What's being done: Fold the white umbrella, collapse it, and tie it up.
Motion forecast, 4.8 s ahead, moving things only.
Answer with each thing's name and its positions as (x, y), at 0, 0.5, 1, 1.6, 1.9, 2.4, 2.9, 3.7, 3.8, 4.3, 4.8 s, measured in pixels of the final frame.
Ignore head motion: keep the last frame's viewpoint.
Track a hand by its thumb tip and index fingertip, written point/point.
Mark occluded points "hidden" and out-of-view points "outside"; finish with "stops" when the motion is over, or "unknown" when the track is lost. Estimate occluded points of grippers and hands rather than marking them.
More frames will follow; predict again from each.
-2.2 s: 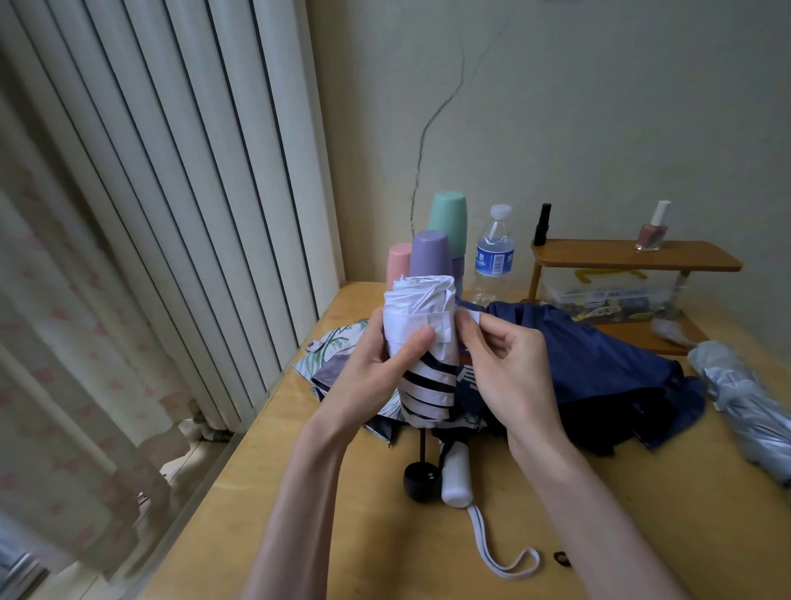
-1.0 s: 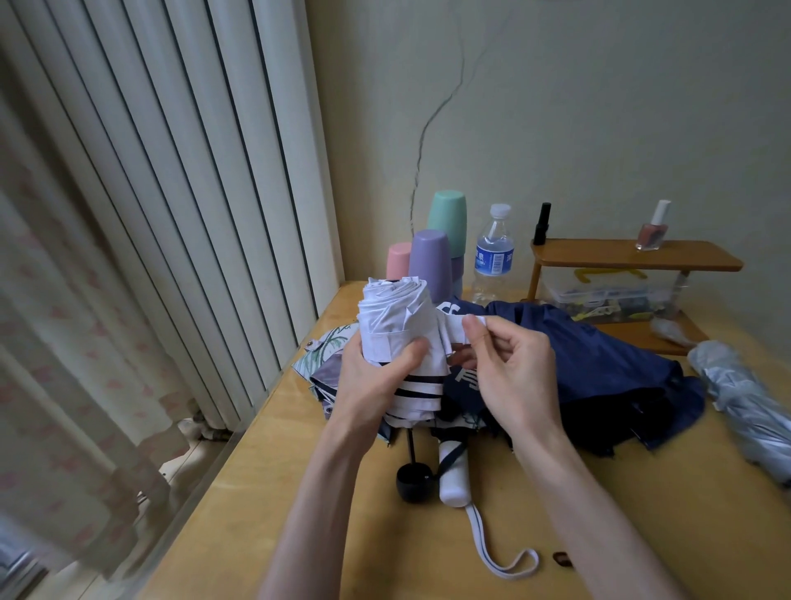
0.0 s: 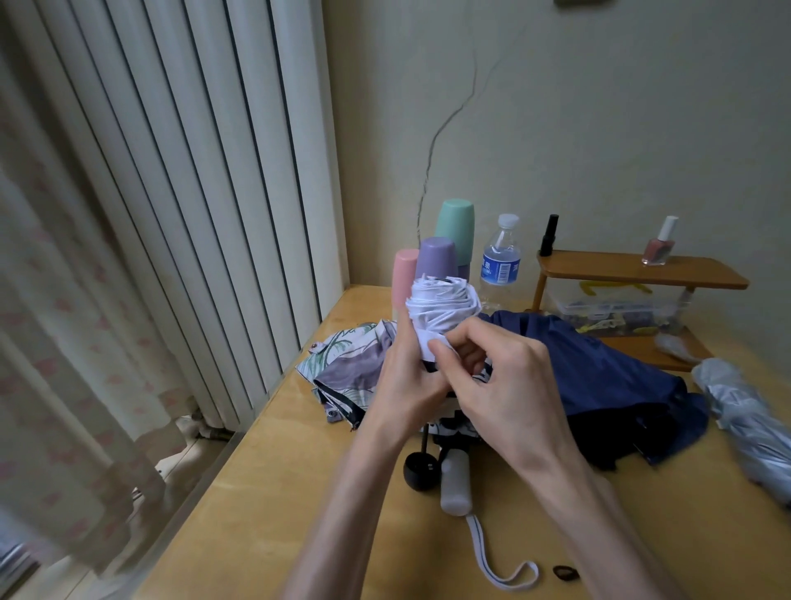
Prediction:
white umbrella with black stripes: (435, 356) (429, 359) (416, 361) (431, 347) (439, 344) (434, 349) (437, 350) (435, 356) (432, 355) (402, 323) (352, 344)
left hand: (463, 357)/(441, 313) (448, 366)/(440, 312) (452, 355)/(445, 343) (459, 334)/(448, 317) (462, 339)/(435, 308) (460, 342)/(426, 305) (463, 346)/(439, 307) (462, 350)/(458, 330) (460, 350)/(454, 332) (402, 288)/(419, 302) (354, 287)/(355, 314)
right hand: (440, 340)/(450, 356) (451, 340)/(450, 342) (463, 326)/(469, 341) (457, 322)/(465, 337) (462, 323)/(474, 343) (452, 333)/(461, 349) (449, 334)/(459, 339) (448, 342)/(441, 320) (447, 342)/(440, 317) (429, 351)/(421, 310) (403, 408)/(401, 356)

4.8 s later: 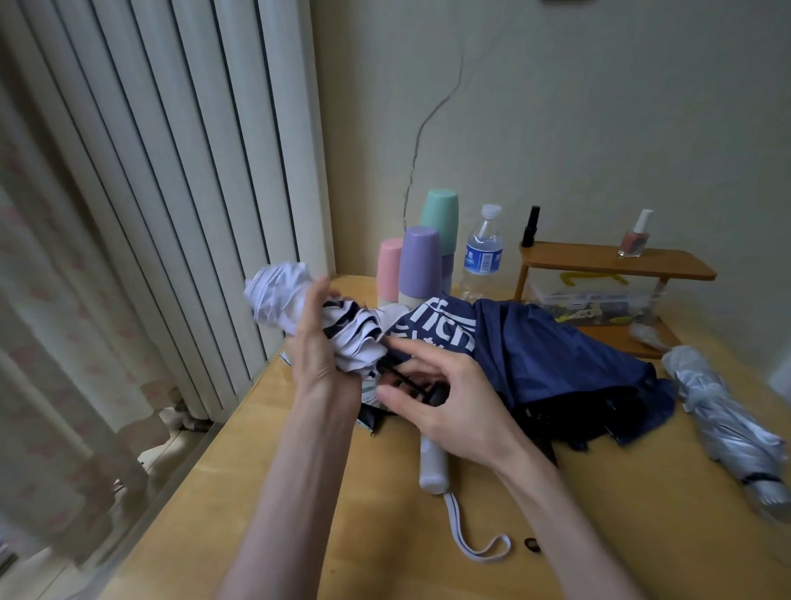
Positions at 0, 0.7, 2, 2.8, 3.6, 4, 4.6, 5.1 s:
white umbrella with black stripes: (334, 327) (342, 313) (351, 330) (368, 318) (379, 339) (392, 333) (424, 345) (443, 342)
left hand: (336, 271)/(337, 297) (350, 269)/(357, 289) (345, 291)/(347, 305) (371, 273)/(380, 290) (361, 311)/(351, 332) (363, 300)/(351, 321) (393, 307)/(377, 331) (419, 300)/(401, 329)
right hand: (383, 388)/(382, 338) (462, 317)/(429, 315) (510, 304)/(456, 295) (443, 327)/(437, 362) (586, 286)/(502, 300) (587, 274)/(506, 283) (537, 322)/(496, 343) (541, 304)/(482, 309)

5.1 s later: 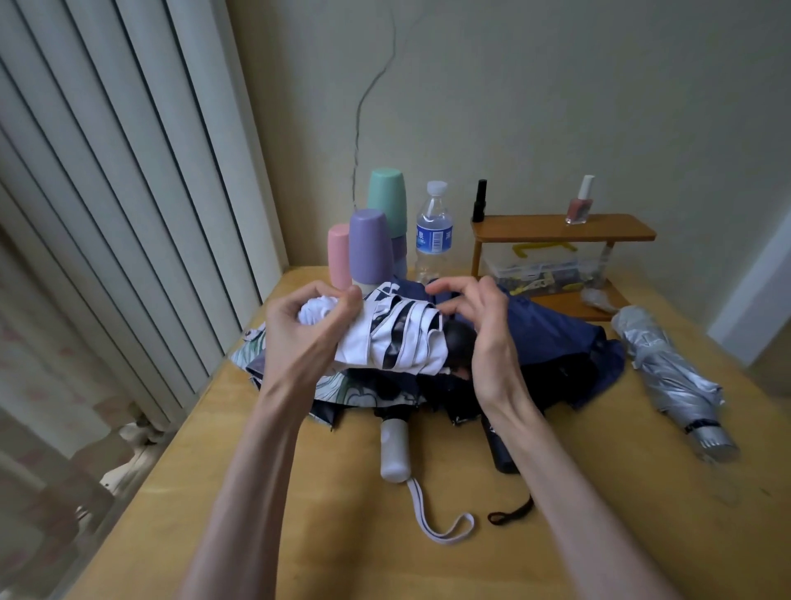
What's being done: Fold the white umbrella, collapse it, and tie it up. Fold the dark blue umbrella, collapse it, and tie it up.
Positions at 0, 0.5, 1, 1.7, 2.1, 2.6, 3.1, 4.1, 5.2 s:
white umbrella with black stripes: (381, 332) (386, 338) (529, 317) (634, 363) (635, 371) stops
dark blue umbrella: (513, 334) (513, 334) (513, 334) (513, 334) (504, 347) (485, 298) (444, 262) (403, 335) (414, 337)
left hand: (359, 289)/(345, 321) (365, 293)/(359, 314) (508, 291)/(481, 258) (522, 408)/(472, 375) (510, 411)/(474, 415) (495, 387)/(457, 338) (450, 357)/(425, 337) (412, 343)/(400, 313) (451, 370)/(427, 314)
right hand: (484, 281)/(428, 291) (390, 372)/(395, 321) (515, 323)/(536, 294) (617, 369)/(652, 354) (515, 334)/(491, 328) (473, 290)/(496, 283) (444, 259)/(493, 225) (420, 356)/(398, 319) (405, 321)/(397, 299)

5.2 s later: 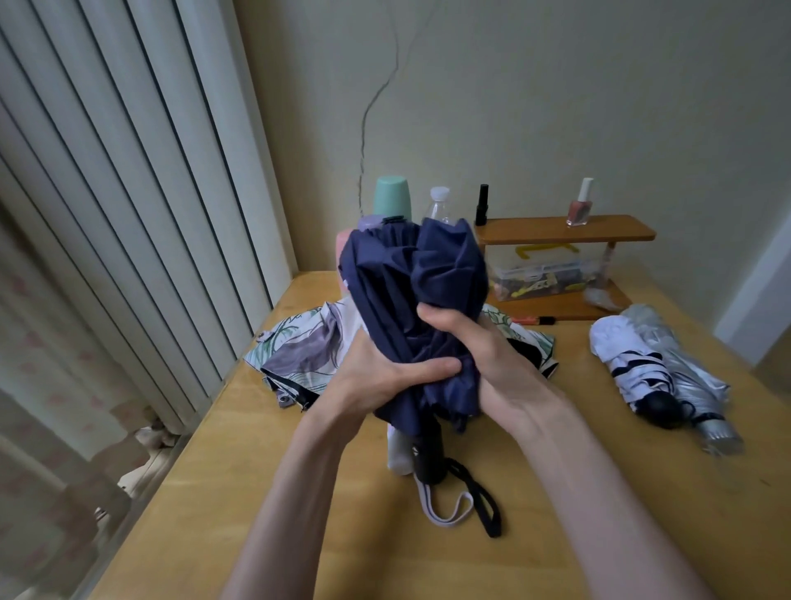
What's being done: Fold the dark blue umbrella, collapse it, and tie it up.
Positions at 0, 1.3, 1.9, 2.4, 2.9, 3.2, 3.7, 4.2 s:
dark blue umbrella: (418, 328) (429, 340) (446, 358) (462, 350) (469, 360) (492, 362) (468, 360) (469, 362)
left hand: (454, 364)/(431, 312) (472, 371)/(448, 335) (478, 389)/(454, 337) (495, 385)/(484, 343) (492, 408)/(486, 368) (551, 428)/(482, 329) (492, 449)/(488, 435) (510, 455)/(490, 432)
right hand: (410, 318)/(403, 297) (442, 301)/(447, 258) (432, 317)/(447, 304) (439, 295)/(450, 273) (451, 305)/(482, 265) (475, 294)/(504, 266) (450, 303)/(478, 265) (451, 297)/(480, 259)

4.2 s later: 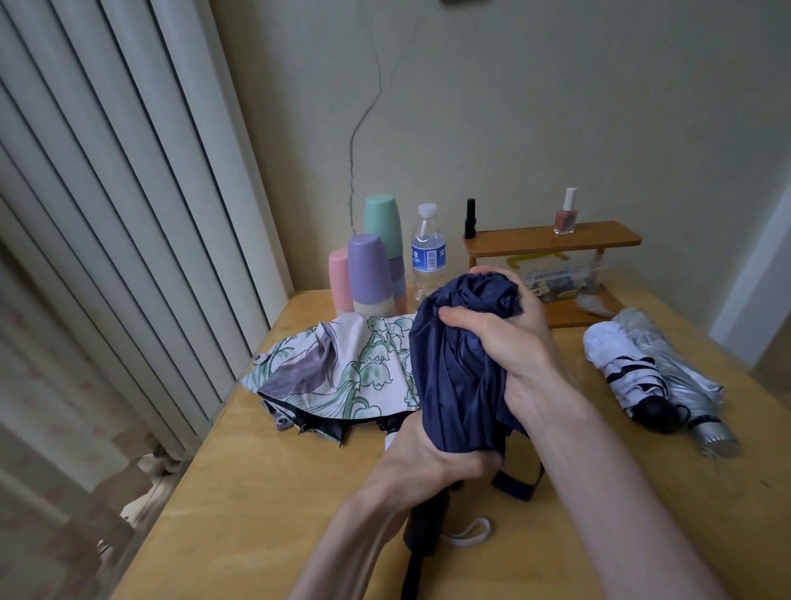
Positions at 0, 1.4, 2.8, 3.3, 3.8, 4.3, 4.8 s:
dark blue umbrella: (460, 377) (353, 327) (376, 341) (424, 359) (426, 368) (419, 369) (429, 359)
left hand: (505, 469)/(485, 447) (389, 366)/(381, 365) (405, 388)/(386, 369) (445, 421)/(432, 391) (424, 348)/(377, 297) (344, 352)/(310, 325) (468, 395)/(400, 303)
right hand: (440, 313)/(466, 275) (436, 335)/(443, 330) (408, 308)/(434, 241) (397, 313)/(421, 255) (371, 304)/(417, 250) (402, 292)/(426, 266) (406, 266)/(428, 252)

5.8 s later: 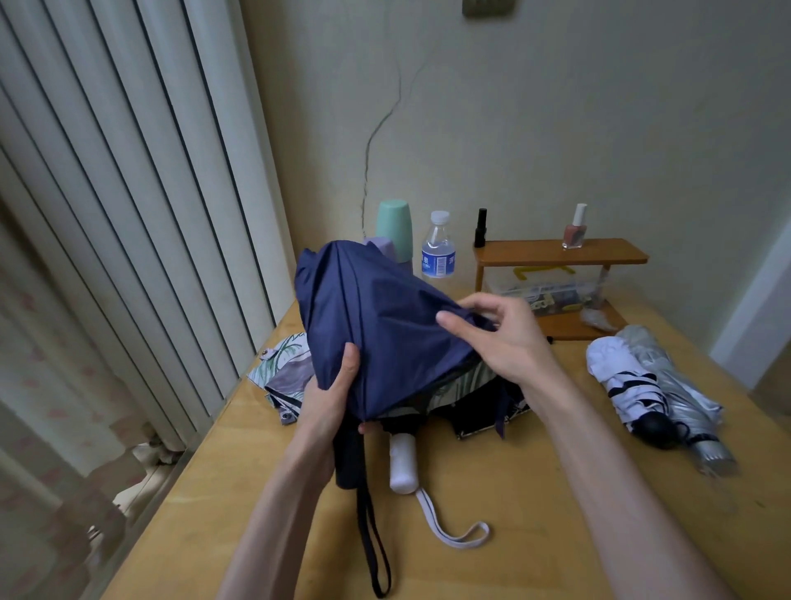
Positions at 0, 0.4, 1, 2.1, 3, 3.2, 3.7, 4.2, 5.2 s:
dark blue umbrella: (368, 334) (363, 331) (365, 323) (359, 319) (364, 318) (362, 316) (361, 322) (382, 319) (398, 332)
left hand: (359, 343)/(366, 360) (374, 362)/(358, 349) (374, 361)/(345, 349) (379, 366)/(341, 343) (376, 349)/(329, 326) (378, 358)/(326, 327) (371, 369)/(328, 332) (389, 381)/(362, 354) (396, 390)/(355, 341)
right hand: (442, 316)/(448, 307) (459, 364)/(454, 299) (500, 321)/(500, 285) (475, 336)/(480, 306) (493, 331)/(501, 300) (487, 338)/(492, 300) (459, 377)/(442, 314) (506, 353)/(500, 292) (487, 352)/(487, 320)

